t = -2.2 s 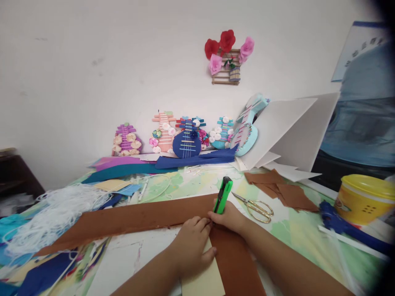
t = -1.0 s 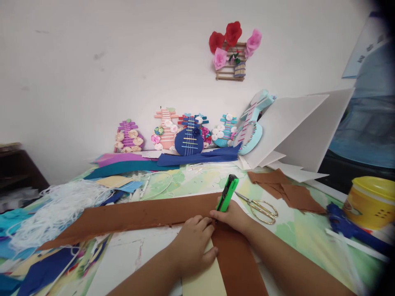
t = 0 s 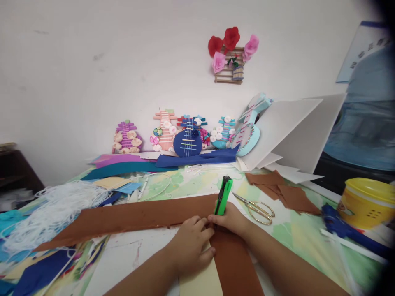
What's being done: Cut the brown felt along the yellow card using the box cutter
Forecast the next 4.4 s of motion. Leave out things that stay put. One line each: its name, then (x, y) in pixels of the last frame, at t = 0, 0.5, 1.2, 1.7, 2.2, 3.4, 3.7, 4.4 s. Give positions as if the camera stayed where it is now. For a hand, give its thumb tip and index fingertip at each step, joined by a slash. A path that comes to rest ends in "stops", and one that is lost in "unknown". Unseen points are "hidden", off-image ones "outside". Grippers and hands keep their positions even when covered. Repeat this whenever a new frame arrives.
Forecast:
right hand: (208, 218)/(214, 216) (208, 218)/(217, 216) (210, 212)/(217, 213) (208, 218)/(214, 217) (209, 216)/(216, 215) (208, 217)/(213, 215) (210, 212)/(214, 212) (207, 223)/(205, 212)

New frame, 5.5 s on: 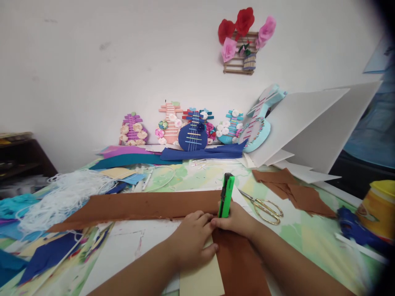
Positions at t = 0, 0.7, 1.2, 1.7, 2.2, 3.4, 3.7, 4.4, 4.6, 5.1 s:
green and black box cutter: (226, 198) (226, 199) (229, 202) (233, 200) hidden (238, 200) (240, 205) (236, 211) (235, 207) (237, 203)
left hand: (216, 248)/(220, 229) (217, 250)/(219, 230) (216, 248)/(218, 233) (218, 249)/(219, 230) (217, 250)/(217, 231) (216, 264)/(213, 247) (215, 263)/(212, 248) (216, 264)/(216, 242) stops
right hand: (212, 221)/(213, 218) (214, 221)/(211, 211) (213, 226)/(222, 225) (214, 222)/(226, 220) unknown

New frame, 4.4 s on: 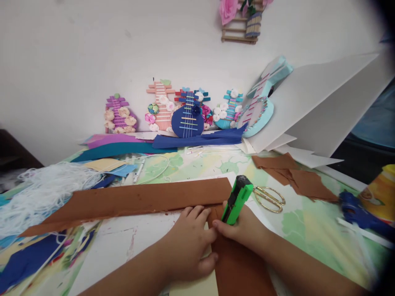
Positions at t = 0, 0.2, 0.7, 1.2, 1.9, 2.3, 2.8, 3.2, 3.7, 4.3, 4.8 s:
green and black box cutter: (237, 202) (236, 197) (239, 194) (235, 208) (240, 202) (243, 195) (233, 201) (242, 198) (239, 200) (237, 206) (244, 193)
left hand: (217, 258)/(216, 233) (216, 256)/(216, 232) (216, 256)/(214, 234) (217, 257)/(216, 233) (217, 258)/(217, 233) (217, 258)/(217, 230) (216, 257)/(215, 240) (216, 258)/(216, 251) (216, 258)/(210, 255) stops
right hand: (216, 222)/(219, 222) (215, 220)/(218, 218) (217, 215)/(223, 217) (216, 227)/(220, 228) (215, 225)/(215, 216) (218, 214)/(230, 218) (218, 218)/(225, 226) (218, 224)/(234, 224) (216, 223)/(230, 225) (216, 229)/(231, 232) (220, 213)/(231, 220)

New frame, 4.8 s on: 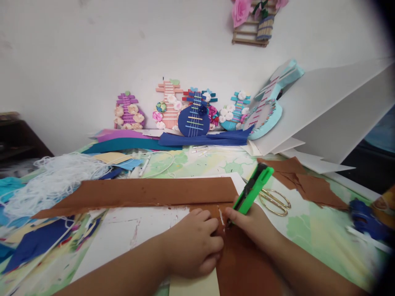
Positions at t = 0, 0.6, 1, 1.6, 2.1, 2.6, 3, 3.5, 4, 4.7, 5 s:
green and black box cutter: (250, 193) (250, 195) (247, 197) (250, 197) (248, 201) (249, 200) (249, 196) (252, 202) (252, 196) (256, 195) (247, 195)
left hand: (218, 255)/(211, 251) (217, 256)/(216, 242) (218, 257)/(215, 246) stops

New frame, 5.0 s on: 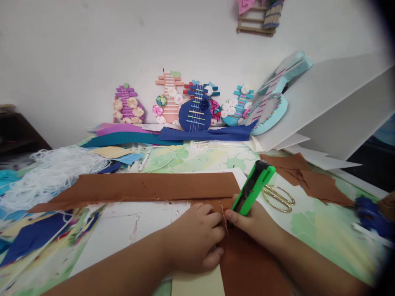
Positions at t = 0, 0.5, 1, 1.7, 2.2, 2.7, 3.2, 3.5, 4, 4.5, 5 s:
green and black box cutter: (251, 191) (250, 191) (253, 192) (249, 196) (247, 196) (247, 195) (246, 198) (255, 196) (248, 199) (250, 204) (256, 197)
left hand: (221, 252)/(218, 242) (221, 251)/(220, 244) (220, 252)/(219, 246) (222, 261)/(218, 256) (219, 264)/(217, 257) (219, 262)/(216, 256) (220, 262)/(214, 255) (221, 264)/(218, 256) stops
right hand: (223, 211)/(236, 217) (225, 209)/(238, 216) (226, 217)/(240, 222) (225, 214)/(236, 223) (223, 213)/(235, 222) (224, 216)/(235, 224) (222, 222)/(236, 229) (227, 214)/(240, 221) (223, 221)/(241, 226) (224, 225)/(239, 232) (226, 217)/(237, 227)

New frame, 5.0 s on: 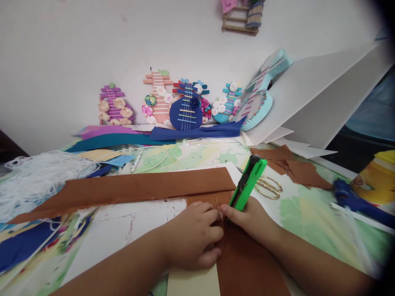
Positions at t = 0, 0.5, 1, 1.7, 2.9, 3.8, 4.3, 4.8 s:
green and black box cutter: (246, 186) (241, 193) (246, 188) (259, 199) (255, 189) (246, 196) (251, 194) (253, 191)
left hand: (217, 252)/(213, 243) (218, 252)/(214, 242) (218, 253)/(214, 242) (218, 252)/(214, 243) (224, 264)/(219, 251) (220, 261)/(216, 252) stops
right hand: (220, 207)/(231, 216) (219, 216)/(234, 221) (221, 209)/(233, 218) (238, 217)/(238, 220) (229, 224)/(242, 219) (217, 228)/(234, 228) (219, 229)/(236, 225) (222, 225)/(238, 224)

